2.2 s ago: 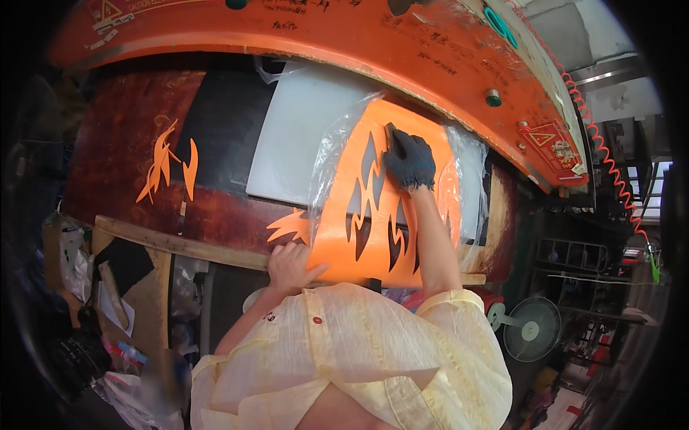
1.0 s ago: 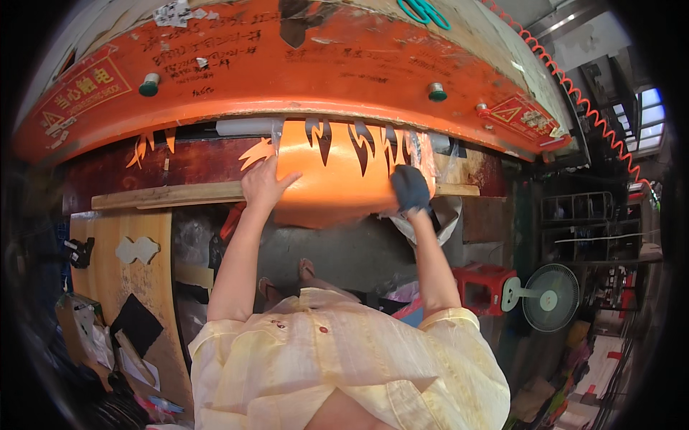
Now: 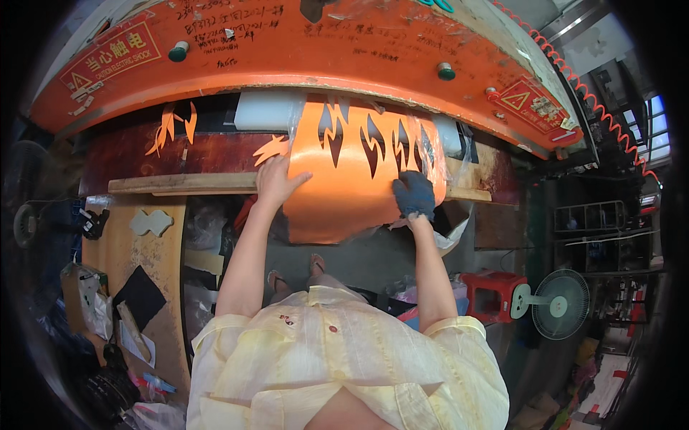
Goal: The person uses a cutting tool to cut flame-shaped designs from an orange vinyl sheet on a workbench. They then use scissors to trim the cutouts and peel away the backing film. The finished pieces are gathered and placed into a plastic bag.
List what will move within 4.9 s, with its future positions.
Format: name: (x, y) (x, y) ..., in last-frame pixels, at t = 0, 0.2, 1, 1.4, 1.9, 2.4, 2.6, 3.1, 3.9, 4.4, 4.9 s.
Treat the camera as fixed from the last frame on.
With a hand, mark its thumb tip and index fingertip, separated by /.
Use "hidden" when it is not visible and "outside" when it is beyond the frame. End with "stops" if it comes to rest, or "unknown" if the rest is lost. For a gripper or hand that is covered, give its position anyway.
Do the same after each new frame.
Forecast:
orange vinyl sheet with clear film: (358, 167) (361, 169) (361, 190) (365, 199) stops
metal flame-shaped cutting die: (367, 115) (367, 115) (390, 144) (401, 146) (401, 149) (402, 151) (399, 153) (417, 148) (406, 147) stops
small orange vinyl cutout: hidden hidden hidden (398, 134) (396, 144) (394, 142) (364, 128) (300, 101) hidden hidden hidden
orange flame-shaped cutout: hidden hidden hidden (396, 152) (396, 162) (395, 167) (396, 172) (406, 157) (392, 153) (338, 122) (249, 216)
dark red sliding press table: (269, 153) (271, 164) (267, 221) (275, 229) stops
left hand: (309, 176)/(292, 162) (309, 196)/(294, 183) (306, 259)/(289, 241) (359, 179)/(350, 176) (398, 128)/(387, 139) (385, 134)/(379, 138) (347, 123)/(348, 122) (296, 119)/(299, 114) (393, 149)/(387, 147) (328, 130)/(327, 117) (245, 231)/(241, 222)
right hand: (400, 181)/(403, 173) (416, 169)/(415, 168) (391, 121)/(383, 114) (409, 121)/(397, 117) (409, 132)/(399, 127) (411, 139)/(402, 128) (401, 145)/(394, 135) (430, 134)/(418, 128) (408, 141)/(405, 129) (408, 149)/(401, 137) (410, 137)/(402, 130)

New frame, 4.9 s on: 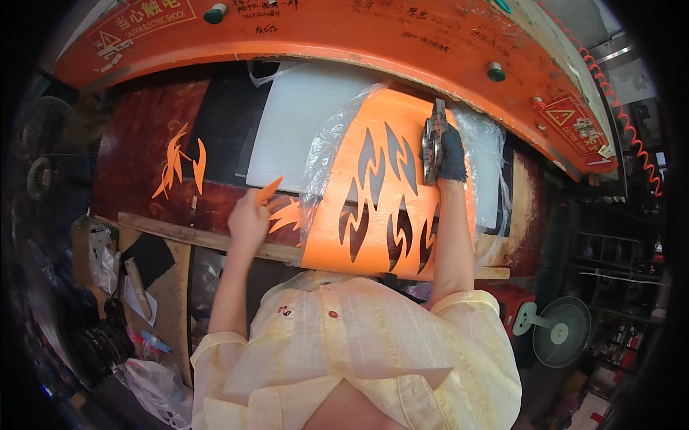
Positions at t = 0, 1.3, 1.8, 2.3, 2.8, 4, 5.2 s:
orange vinyl sheet with clear film: (382, 185) (413, 197) (408, 204) (406, 183) (401, 171) (399, 166) (399, 174)
metal flame-shaped cutting die: (434, 143) (521, 208) stops
left hand: (261, 206)/(259, 197) (335, 240)/(329, 239) (331, 252)/(326, 250) (343, 170)/(340, 178) (358, 150)/(353, 157) (338, 202)/(327, 202) (318, 240)/(302, 229)
right hand: (444, 131)/(436, 123) (513, 220)/(514, 219) (472, 244)/(477, 241) (519, 184)/(518, 184) (478, 237)/(481, 229) (483, 222)/(477, 221) (500, 181)/(493, 175)

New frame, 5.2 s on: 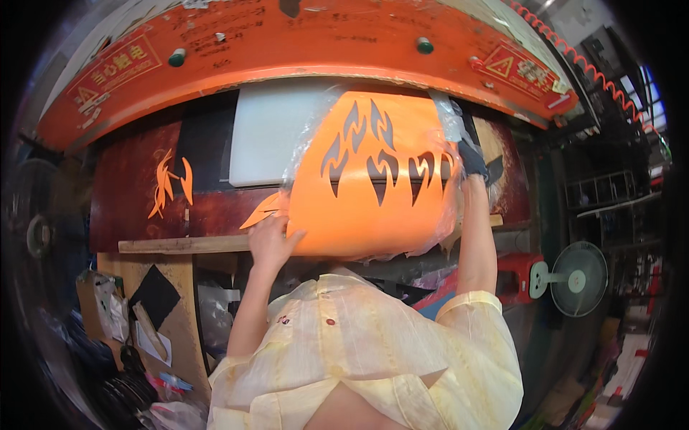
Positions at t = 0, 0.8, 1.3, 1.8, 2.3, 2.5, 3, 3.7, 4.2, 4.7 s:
orange vinyl sheet with clear film: (371, 167) (355, 159) (361, 150) (380, 150) (380, 153) (375, 154) (373, 148) (344, 153) (356, 153) (367, 158)
metal flame-shaped cutting die: (493, 170) (493, 170) (493, 170) (493, 170) (496, 146) (494, 155) (504, 171) stops
teal-handled scissors: hidden outside outside outside outside outside outside outside (408, 214) (473, 226)
left hand: (300, 232)/(284, 226) (280, 201)/(273, 209) (286, 185)/(272, 186) (300, 187)/(286, 194) (303, 180)/(290, 185) (301, 182)/(289, 186) (298, 185)/(285, 188) (282, 190)/(271, 181) (289, 184)/(276, 183) (291, 187)/(278, 189)
right hand: (459, 140)/(452, 137) (440, 144)/(438, 146) (449, 143)/(439, 144) (443, 149)/(441, 145) (487, 141)/(486, 146) (499, 139)/(496, 144) (509, 92)/(508, 90) outside (404, 211)/(407, 204) (464, 226)/(469, 208)

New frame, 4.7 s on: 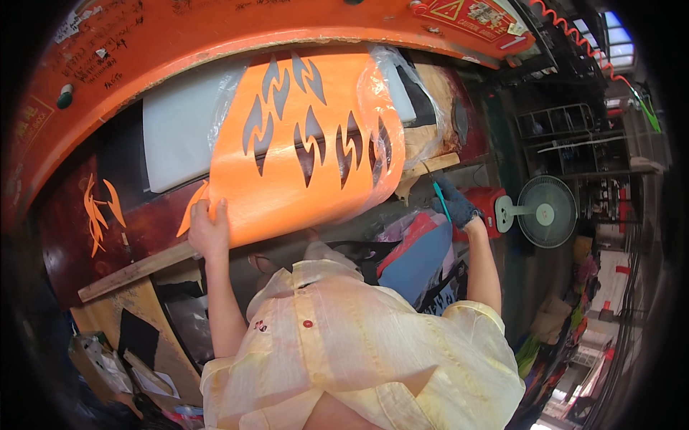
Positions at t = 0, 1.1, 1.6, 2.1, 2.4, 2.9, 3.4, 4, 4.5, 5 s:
orange vinyl sheet with clear film: (304, 142) (312, 140) (319, 139) (316, 138) (314, 141) stops
teal-handled scissors: (438, 193) (430, 171) (431, 170) (431, 171) (415, 175) (421, 169) (399, 169) (387, 172) (426, 168) (399, 174)
left hand: (223, 201)/(209, 206) (234, 200)/(220, 209) (238, 196)/(223, 203) (237, 198)/(223, 205) (236, 200)/(222, 207) (235, 199)/(221, 205) (237, 199)/(222, 206) (233, 204)/(219, 213) stops
right hand: (430, 201)/(432, 176) (436, 172)/(424, 159) (436, 171)/(425, 161) (434, 176)/(422, 164) (440, 169)/(433, 159) (430, 174)/(419, 160) (413, 172)/(401, 164) (419, 166)/(417, 163) (448, 169)/(443, 160) (415, 181)/(408, 169)

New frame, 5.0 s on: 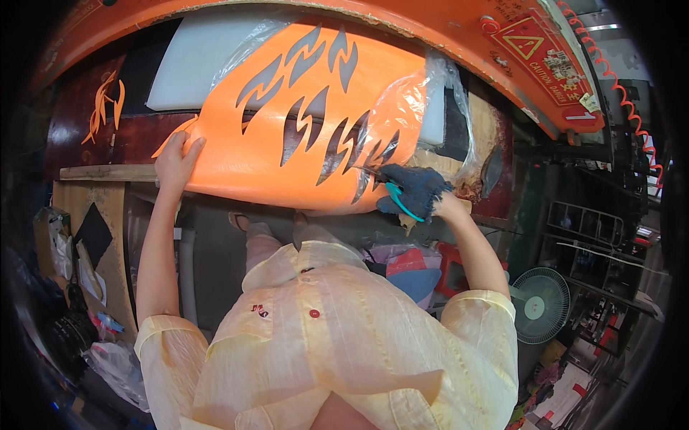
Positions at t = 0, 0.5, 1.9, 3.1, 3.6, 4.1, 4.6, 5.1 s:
orange vinyl sheet with clear film: (312, 116) (309, 115) (288, 124) (289, 126) (284, 127) (278, 122) (257, 113) (243, 105)
teal-handled scissors: (391, 189) (394, 183) (351, 162) (350, 156) (328, 152) (328, 136) (295, 127) (281, 114)
left hand: (201, 141)/(186, 142) (201, 141)/(186, 142) (195, 144)/(181, 141) (195, 146)/(181, 143) (196, 146)/(183, 141) (192, 146)/(180, 144) (185, 143)/(175, 137) (179, 139)/(171, 134)
right hand: (399, 201)/(400, 184) (388, 194)/(388, 172) (342, 180)/(346, 165) (350, 173)/(334, 157) (333, 169)/(326, 147) (315, 160)/(319, 142) (281, 146)/(285, 137) (265, 135)/(276, 131)

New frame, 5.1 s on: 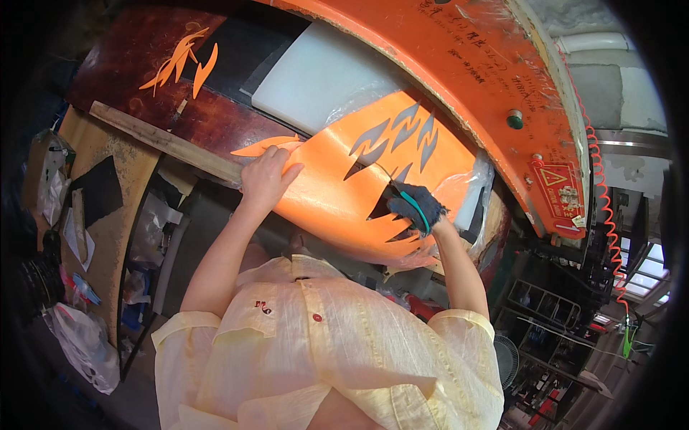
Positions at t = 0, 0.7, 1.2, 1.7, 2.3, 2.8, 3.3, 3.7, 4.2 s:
orange vinyl sheet with clear film: (379, 172) (384, 178) (384, 177) (376, 181) (373, 178) (368, 169) (366, 167) (364, 164) (386, 167)
teal-handled scissors: (403, 193) (380, 191) (379, 190) (353, 189) (354, 186) (337, 172) (330, 172) (324, 174) (574, 99)
left hand: (299, 166)/(289, 155) (300, 172)/(288, 162) (305, 175)/(291, 163) (311, 176)/(296, 156) (311, 176)/(302, 160) (303, 167)/(305, 159) (300, 170)/(295, 157) (300, 176)/(295, 163) (300, 183)/(289, 179)
right hand: (389, 206)/(388, 201) (371, 204)/(362, 190) (365, 204)/(358, 190) (338, 205)/(343, 188) (338, 200)/(341, 187) (346, 198)/(331, 192) (319, 199)/(321, 190) (310, 188)/(321, 180) (557, 91)/(560, 76)

